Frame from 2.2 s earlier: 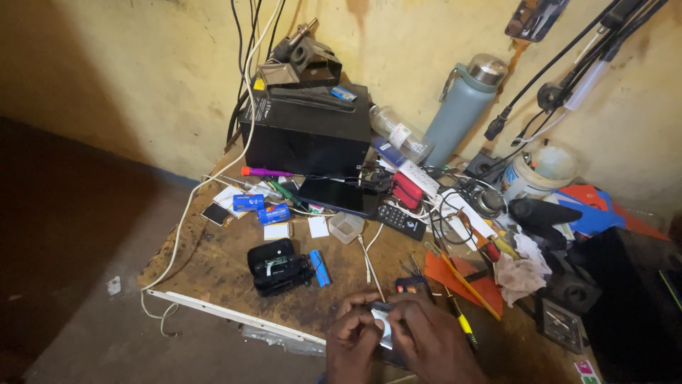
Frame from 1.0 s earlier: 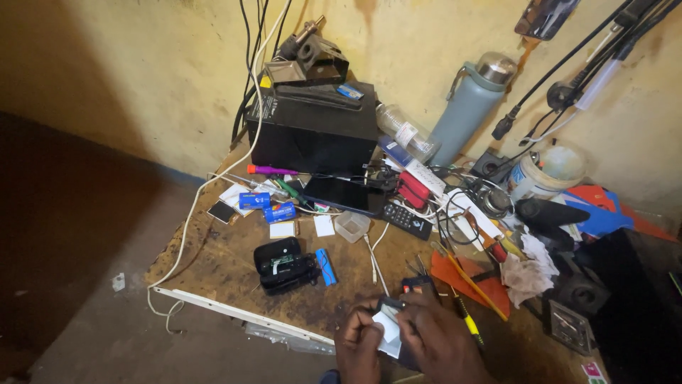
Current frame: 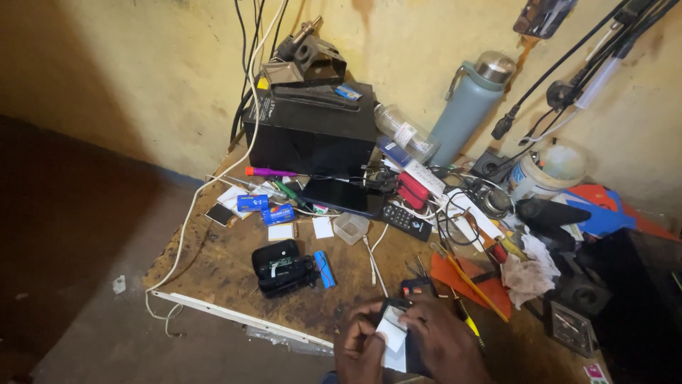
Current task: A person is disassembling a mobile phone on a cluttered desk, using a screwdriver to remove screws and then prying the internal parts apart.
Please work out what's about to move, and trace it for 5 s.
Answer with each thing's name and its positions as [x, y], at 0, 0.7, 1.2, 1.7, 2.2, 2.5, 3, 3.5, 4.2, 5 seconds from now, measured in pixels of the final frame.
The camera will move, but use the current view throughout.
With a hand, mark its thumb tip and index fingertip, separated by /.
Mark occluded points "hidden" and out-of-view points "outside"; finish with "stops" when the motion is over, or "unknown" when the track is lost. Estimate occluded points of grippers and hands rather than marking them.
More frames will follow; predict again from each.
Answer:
left hand: [384, 333]/[372, 344] [380, 340]/[369, 349] [376, 340]/[365, 347] [373, 344]/[362, 351] [375, 346]/[364, 352] [376, 341]/[369, 347] [375, 323]/[372, 341] [378, 329]/[373, 343] [396, 329]/[392, 307] [395, 336]/[408, 322]
right hand: [411, 321]/[404, 318] [410, 312]/[411, 309] [404, 310]/[413, 307] [405, 309]/[413, 305] [410, 305]/[417, 301] [413, 307]/[417, 302] [391, 322]/[397, 317] [388, 319]/[412, 307] [422, 312]/[416, 305] [418, 344]/[416, 337]

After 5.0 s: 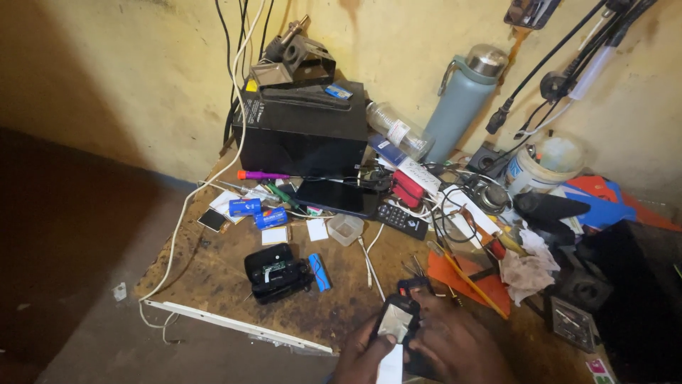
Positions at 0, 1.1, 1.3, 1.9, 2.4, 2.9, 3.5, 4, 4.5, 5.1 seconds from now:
black phone body with white-backed screen: [393, 338] [398, 335] [391, 332] [390, 331] [390, 332] [387, 332] [382, 326] [382, 328] [384, 330] [385, 332]
thin silver metal plate: [395, 321] [401, 320] [394, 317] [393, 316] [393, 316] [388, 315] [385, 309] [385, 313] [383, 314] [385, 318]
left hand: [393, 338]/[406, 323] [400, 334]/[408, 316] [393, 331]/[401, 319] [393, 329]/[402, 314] [391, 323]/[405, 313] [372, 325]/[398, 317] [388, 333]/[392, 309] [389, 332]/[395, 310] [388, 326]/[395, 311] [390, 329]/[402, 311]
right hand: [416, 346]/[415, 339] [434, 313]/[434, 320] [459, 310]/[458, 308] [404, 316]/[406, 319] [409, 323]/[407, 324] [432, 314]/[432, 306] [391, 318]/[402, 302] [399, 310]/[405, 306] [398, 325]/[401, 316] [406, 328]/[396, 326]

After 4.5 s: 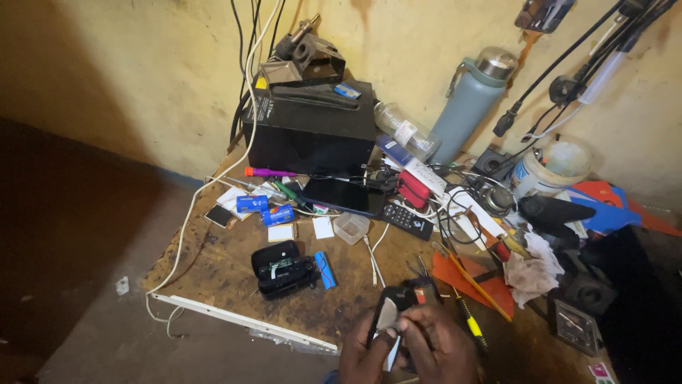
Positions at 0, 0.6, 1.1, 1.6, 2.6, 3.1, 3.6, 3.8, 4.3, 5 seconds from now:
black phone body with white-backed screen: [388, 330] [390, 332] [389, 329] [393, 338] [393, 345] [395, 348] stops
thin silver metal plate: [388, 314] [390, 318] [388, 334] [392, 344] [397, 355] [397, 361] [396, 361] [397, 362] [400, 363] [403, 366]
left hand: [393, 326]/[399, 312] [395, 329]/[407, 312] [390, 326]/[401, 306] [389, 336]/[402, 312] [395, 341]/[409, 320] [394, 342]/[407, 320] [397, 347]/[409, 329] [397, 352]/[406, 331] [395, 344]/[413, 327] [395, 350]/[408, 326]
right hand: [402, 325]/[406, 317] [411, 328]/[401, 326] [401, 348]/[396, 353] [402, 367]/[397, 362] [420, 371]/[413, 347] [420, 372]/[412, 349] [406, 373]/[412, 354] [398, 358]/[407, 351] [415, 368]/[408, 356] [415, 373]/[414, 351]

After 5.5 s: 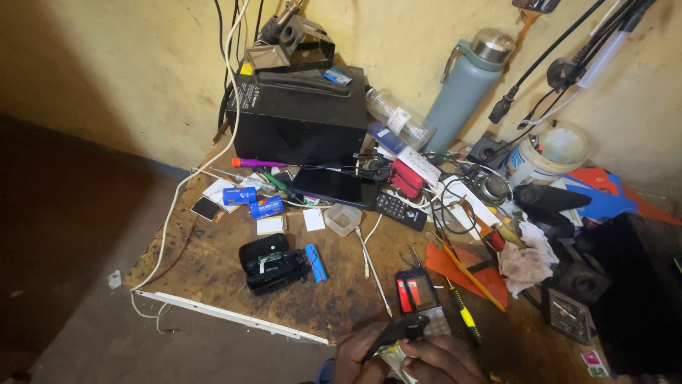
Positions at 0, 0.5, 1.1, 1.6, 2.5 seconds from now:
thin silver metal plate: [397, 361] [400, 360] [407, 346] [415, 337] [447, 333]
left hand: [392, 340]/[410, 328] [396, 342]/[417, 328] [386, 338]/[408, 324] [388, 337]/[408, 312] [391, 338]/[411, 319]
right hand: [408, 379]/[403, 362] [417, 379]/[407, 360] [419, 352]/[415, 347] [421, 342]/[417, 339] [454, 336]/[451, 333]

